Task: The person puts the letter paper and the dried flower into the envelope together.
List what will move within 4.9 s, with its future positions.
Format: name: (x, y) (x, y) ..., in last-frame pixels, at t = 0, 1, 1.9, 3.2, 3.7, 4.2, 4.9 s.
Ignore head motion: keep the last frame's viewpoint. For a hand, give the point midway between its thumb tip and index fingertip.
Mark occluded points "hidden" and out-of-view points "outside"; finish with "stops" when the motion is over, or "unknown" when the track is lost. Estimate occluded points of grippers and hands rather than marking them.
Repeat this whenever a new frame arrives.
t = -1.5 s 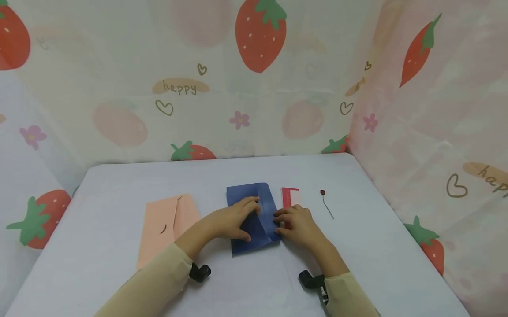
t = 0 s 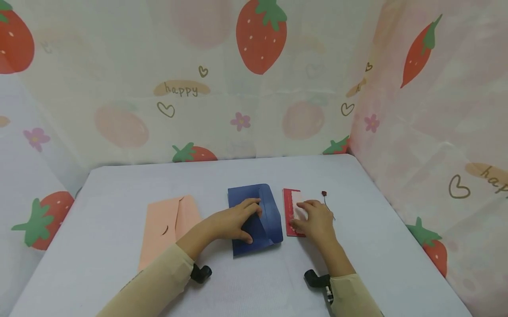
red and pink folded letter paper: (295, 212) (293, 211) (293, 217) (280, 215) (277, 219) (275, 221) (272, 220)
right hand: (289, 209) (294, 210) (296, 210) (283, 208) (280, 209) (278, 211) (273, 212)

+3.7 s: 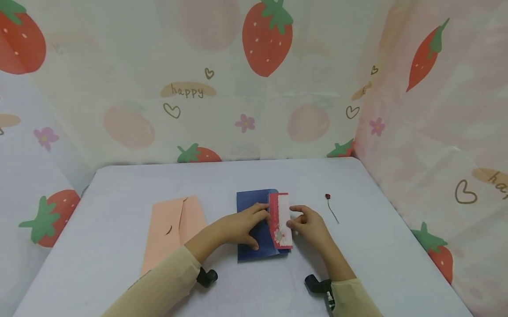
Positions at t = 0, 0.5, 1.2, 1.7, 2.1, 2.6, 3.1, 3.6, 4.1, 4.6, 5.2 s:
red and pink folded letter paper: (280, 221) (279, 223) (276, 222) (274, 222) (274, 222) (273, 223) (271, 223) (271, 228) hidden hidden hidden
right hand: (283, 211) (281, 213) (277, 214) (274, 216) (273, 213) (270, 209) (266, 206) (265, 208) (264, 210) (262, 211) (270, 207)

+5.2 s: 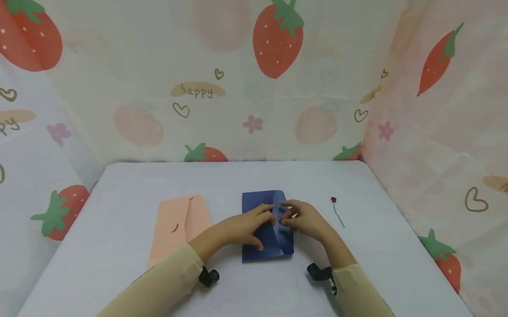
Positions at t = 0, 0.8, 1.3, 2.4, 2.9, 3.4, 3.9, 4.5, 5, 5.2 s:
dried red flower: (336, 211) hidden hidden (336, 212) (333, 212) (335, 205) (332, 199) (327, 198) (310, 199) (304, 200)
right hand: (276, 208) (307, 196) (320, 195) (331, 212) (330, 215) (331, 210) (327, 204) (315, 206) (302, 206) (299, 207)

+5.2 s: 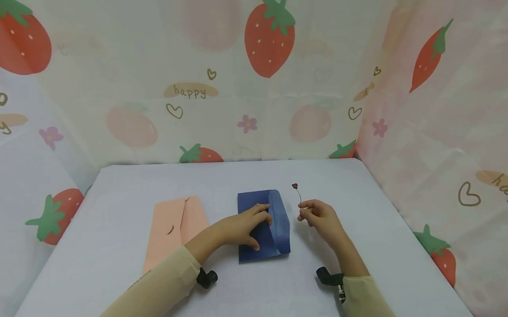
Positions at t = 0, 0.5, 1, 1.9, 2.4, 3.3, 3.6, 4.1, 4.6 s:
dried red flower: (300, 199) (288, 205) (282, 212) (274, 218) hidden hidden hidden hidden hidden
right hand: (295, 206) (283, 211) (279, 216) (272, 218) (266, 219) stops

